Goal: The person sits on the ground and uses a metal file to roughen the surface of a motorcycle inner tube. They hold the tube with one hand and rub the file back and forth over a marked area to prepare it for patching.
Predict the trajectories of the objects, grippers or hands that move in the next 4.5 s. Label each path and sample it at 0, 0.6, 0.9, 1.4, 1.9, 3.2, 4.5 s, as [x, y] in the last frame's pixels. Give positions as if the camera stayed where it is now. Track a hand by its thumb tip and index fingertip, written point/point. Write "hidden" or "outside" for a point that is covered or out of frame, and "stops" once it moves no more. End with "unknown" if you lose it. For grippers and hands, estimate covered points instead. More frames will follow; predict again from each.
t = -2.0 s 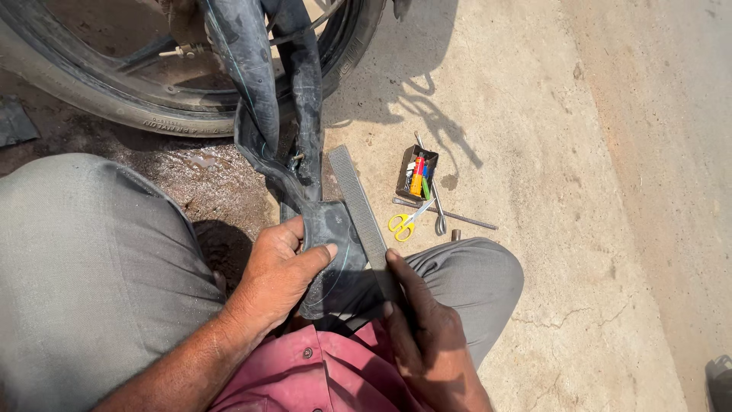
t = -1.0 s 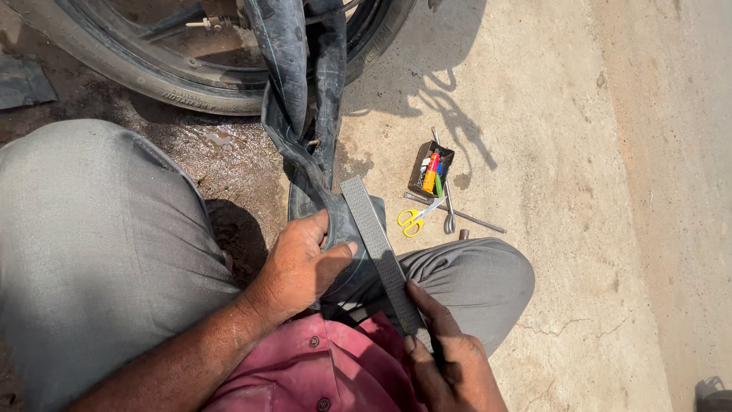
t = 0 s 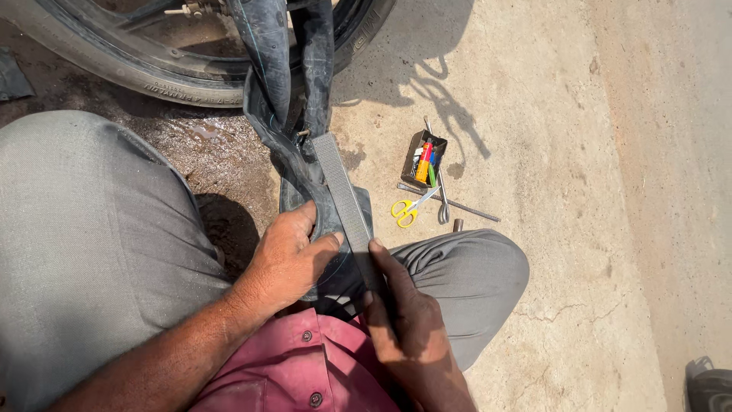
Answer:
flat metal file: [348, 213] [354, 183] [359, 209] [357, 194] [370, 190] [271, 58] outside
black rubber inner tube: [309, 185] [320, 186] [314, 183] [319, 185] [326, 190] [286, 367] outside
left hand: [338, 240]/[342, 220] [336, 233]/[344, 205] [339, 236]/[347, 208] [344, 235]/[349, 206] [345, 232]/[356, 203] [286, 347]/[248, 334] unknown
right hand: [370, 294]/[376, 236] [389, 277]/[392, 224] [387, 289]/[389, 237] [385, 276]/[389, 222] [396, 277]/[399, 227] [310, 216]/[272, 190] [162, 188]/[138, 121]

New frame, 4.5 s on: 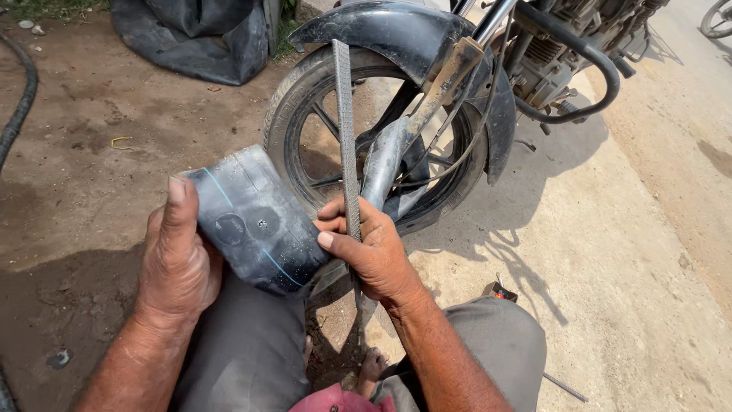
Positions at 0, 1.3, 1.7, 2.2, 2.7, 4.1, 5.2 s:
flat metal file: [349, 166] [372, 209] [350, 191] [329, 214] [402, 264] [364, 305] [363, 284]
black rubber inner tube: [257, 217] [319, 256] [307, 246] [281, 281] [300, 266] [300, 260] [303, 259]
left hand: [170, 184]/[239, 176] [333, 305]/[339, 286] [320, 289]/[321, 260] [306, 332]/[319, 300] [337, 311]/[341, 299] [341, 303]/[344, 290] [341, 301]/[344, 290]
right hand: [325, 239]/[324, 212] [379, 272]/[371, 254] [348, 233]/[341, 220] [336, 260]/[326, 247] [426, 334]/[430, 299] [407, 362]/[399, 321] [408, 361]/[403, 318]

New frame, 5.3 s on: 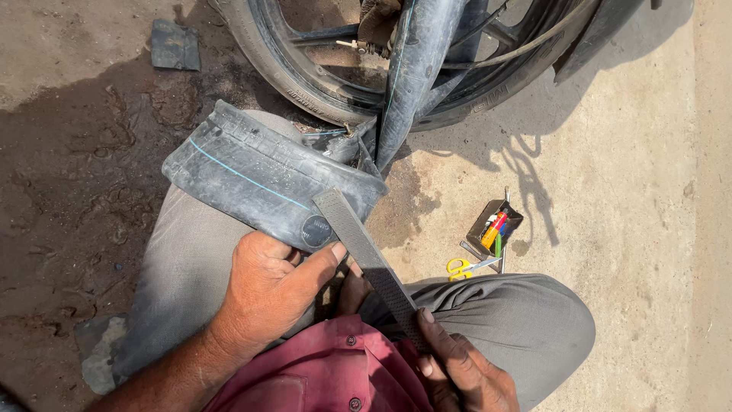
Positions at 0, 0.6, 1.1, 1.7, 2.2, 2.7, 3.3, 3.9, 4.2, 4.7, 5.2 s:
flat metal file: [375, 268] [349, 204] [350, 197] [373, 264] [368, 249] [357, 215] [379, 202] [391, 250] [388, 219] [393, 247] [390, 251]
right hand: [421, 344]/[420, 306] [400, 320]/[404, 275] [402, 312]/[409, 271] [422, 350]/[422, 308] [420, 345]/[422, 297] [414, 317]/[416, 270] [430, 308]/[432, 260] [432, 342]/[432, 291] [430, 321]/[433, 274] [435, 339]/[435, 288] [421, 338]/[426, 288]

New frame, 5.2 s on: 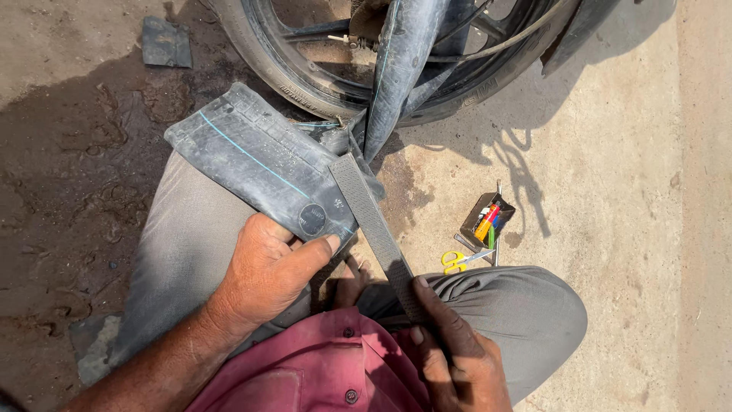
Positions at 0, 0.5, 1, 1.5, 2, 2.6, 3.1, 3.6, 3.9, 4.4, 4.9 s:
flat metal file: [381, 239] [367, 217] [361, 192] [362, 184] [366, 198] [364, 237] [354, 208] [350, 190] [360, 238] [347, 211] [343, 193]
right hand: [413, 323]/[417, 274] [407, 318]/[412, 272] [394, 295]/[402, 247] [395, 292]/[403, 243] [398, 306]/[407, 260] [395, 320]/[397, 270] [384, 300]/[392, 255] [388, 298]/[391, 251] [398, 319]/[397, 273] [387, 312]/[390, 267] [389, 300]/[390, 254]

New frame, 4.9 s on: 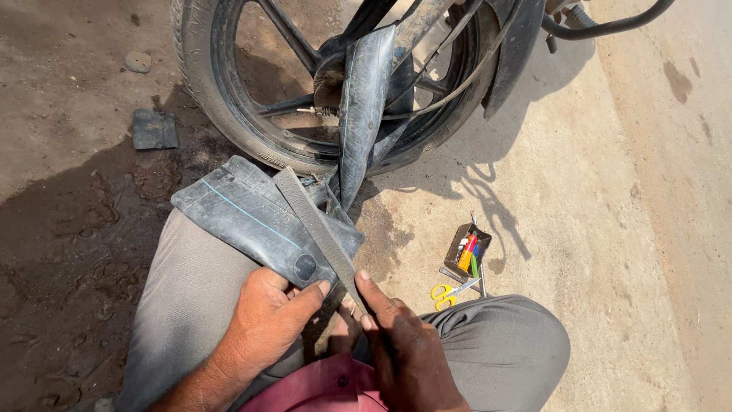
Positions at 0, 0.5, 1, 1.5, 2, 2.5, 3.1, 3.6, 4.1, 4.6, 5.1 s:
flat metal file: [325, 240] [337, 239] [360, 249] [360, 279] [353, 295] [346, 276] [341, 229] [357, 199] [381, 135] [391, 155] [388, 163]
left hand: [324, 290]/[331, 285] [323, 288]/[331, 273] [322, 289]/[330, 272] [323, 291]/[331, 273] [325, 293]/[335, 283] [324, 295]/[335, 283] [323, 291]/[333, 274] [317, 305]/[327, 287] [308, 313]/[328, 291] [270, 282]/[291, 241] [286, 298]/[295, 256]
right hand: [380, 337]/[374, 292] [389, 338]/[385, 290] [403, 342]/[399, 297] [409, 359]/[398, 311] [399, 371]/[390, 321] [407, 361]/[394, 311] [382, 316]/[380, 273] [385, 289]/[397, 234] [354, 225]/[341, 230] [346, 237]/[327, 218] [343, 248]/[328, 220]

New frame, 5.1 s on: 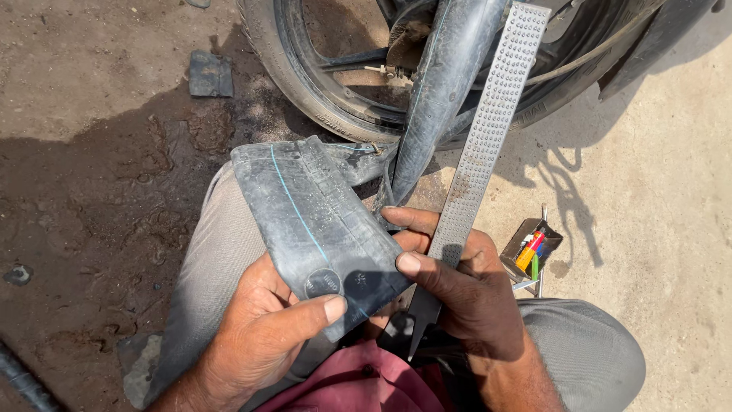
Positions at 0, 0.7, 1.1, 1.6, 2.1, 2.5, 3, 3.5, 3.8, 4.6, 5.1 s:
flat metal file: [478, 160] [465, 172] [462, 176] [452, 182] [454, 179] [453, 183] [452, 180] [521, 159] [502, 151] [429, 256] [397, 259]
black rubber inner tube: [320, 223] [318, 215] [318, 214] [317, 217] [318, 217] [318, 217] [319, 215] [329, 209] [255, 252] [322, 225] [315, 217]
left hand: [333, 304]/[347, 251] [339, 298]/[350, 246] [337, 298]/[349, 245] [334, 299]/[353, 242] [333, 296]/[352, 239] [330, 293]/[349, 240] [334, 294]/[345, 234] [338, 286]/[331, 227] [210, 288]/[195, 204] [375, 296]/[373, 248] [369, 287]/[370, 249]
right hand: [406, 259]/[389, 215] [382, 264]/[375, 205] [379, 264]/[375, 203] [375, 261]/[369, 203] [377, 261]/[372, 202] [380, 264]/[372, 206] [382, 261]/[373, 205] [440, 226]/[436, 183] [454, 235]/[449, 201] [441, 365]/[451, 304] [423, 354]/[433, 305]

